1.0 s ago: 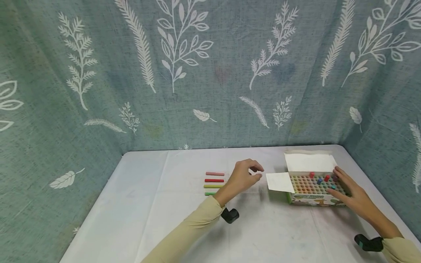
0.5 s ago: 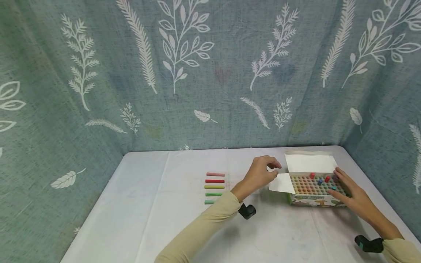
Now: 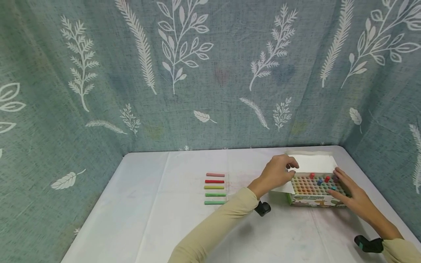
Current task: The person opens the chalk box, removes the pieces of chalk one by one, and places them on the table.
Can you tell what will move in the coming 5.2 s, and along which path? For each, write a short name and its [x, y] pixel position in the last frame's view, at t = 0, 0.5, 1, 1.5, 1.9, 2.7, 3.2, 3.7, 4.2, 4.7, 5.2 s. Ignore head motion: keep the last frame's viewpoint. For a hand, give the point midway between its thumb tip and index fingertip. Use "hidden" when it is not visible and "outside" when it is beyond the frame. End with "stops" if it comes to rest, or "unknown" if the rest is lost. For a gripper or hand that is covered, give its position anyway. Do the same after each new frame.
coral red chalk stick: [312, 176] [312, 176] hidden hidden hidden hidden hidden [313, 175] [309, 165] [296, 158] [283, 156]
left hand: [288, 170] [303, 173] [307, 177] [308, 178] [309, 178] [310, 176] [309, 177] [309, 170] [298, 159] [283, 154] [268, 155]

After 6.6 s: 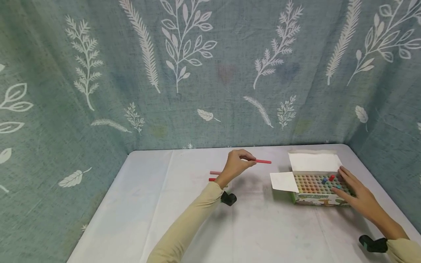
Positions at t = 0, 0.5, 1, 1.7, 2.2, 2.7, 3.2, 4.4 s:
coral red chalk stick: [262, 161] [255, 165] [251, 168] stops
left hand: [249, 161] [242, 164] [240, 167] [237, 170] [240, 166] [249, 161] [261, 159] [291, 163]

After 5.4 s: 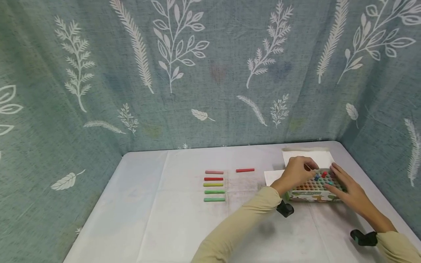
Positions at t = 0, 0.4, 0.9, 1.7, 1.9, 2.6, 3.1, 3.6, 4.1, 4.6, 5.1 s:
dark blue chalk stick: [316, 178] hidden hidden hidden hidden [313, 168] [304, 167] [289, 169] [277, 168] [265, 169] [257, 168]
left hand: [308, 171] [311, 175] [310, 176] [314, 170] [315, 167] [302, 161] [292, 162] [277, 164] [265, 164] [254, 164] [245, 165]

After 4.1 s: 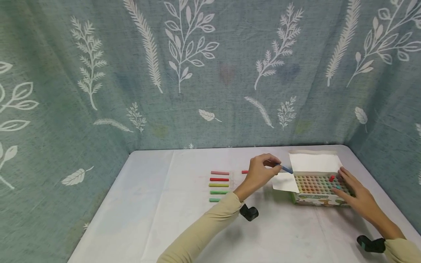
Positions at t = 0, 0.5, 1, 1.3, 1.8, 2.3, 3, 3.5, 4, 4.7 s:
dark blue chalk stick: [285, 169] [274, 169] [266, 169] [260, 168] [256, 169] [255, 174] [254, 178] stops
left hand: [273, 165] [261, 165] [252, 166] [247, 166] [242, 167] [241, 173] [238, 179] [242, 175] [257, 167] [286, 165]

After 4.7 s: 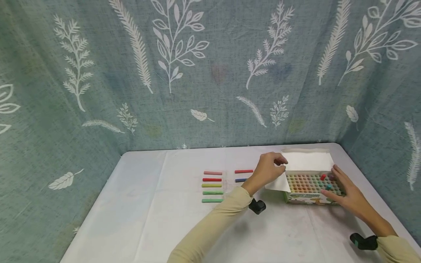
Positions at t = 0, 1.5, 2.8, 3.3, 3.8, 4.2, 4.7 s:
teal chalk stick: [328, 187] hidden hidden [323, 180] [318, 173] [311, 173] [289, 173]
left hand: [278, 165] [324, 186] [325, 177] [316, 169] [304, 169] [293, 171] [272, 172]

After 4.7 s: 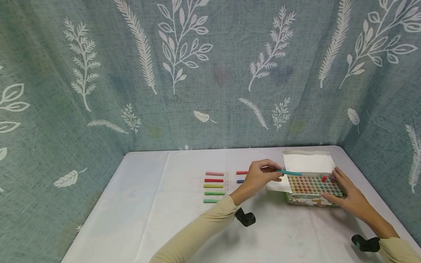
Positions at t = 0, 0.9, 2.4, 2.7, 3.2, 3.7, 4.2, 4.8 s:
teal chalk stick: [291, 173] [264, 177] [251, 185] stops
left hand: [273, 172] [248, 177] [236, 185] [235, 186] [245, 176] [266, 172] [289, 168] [308, 170]

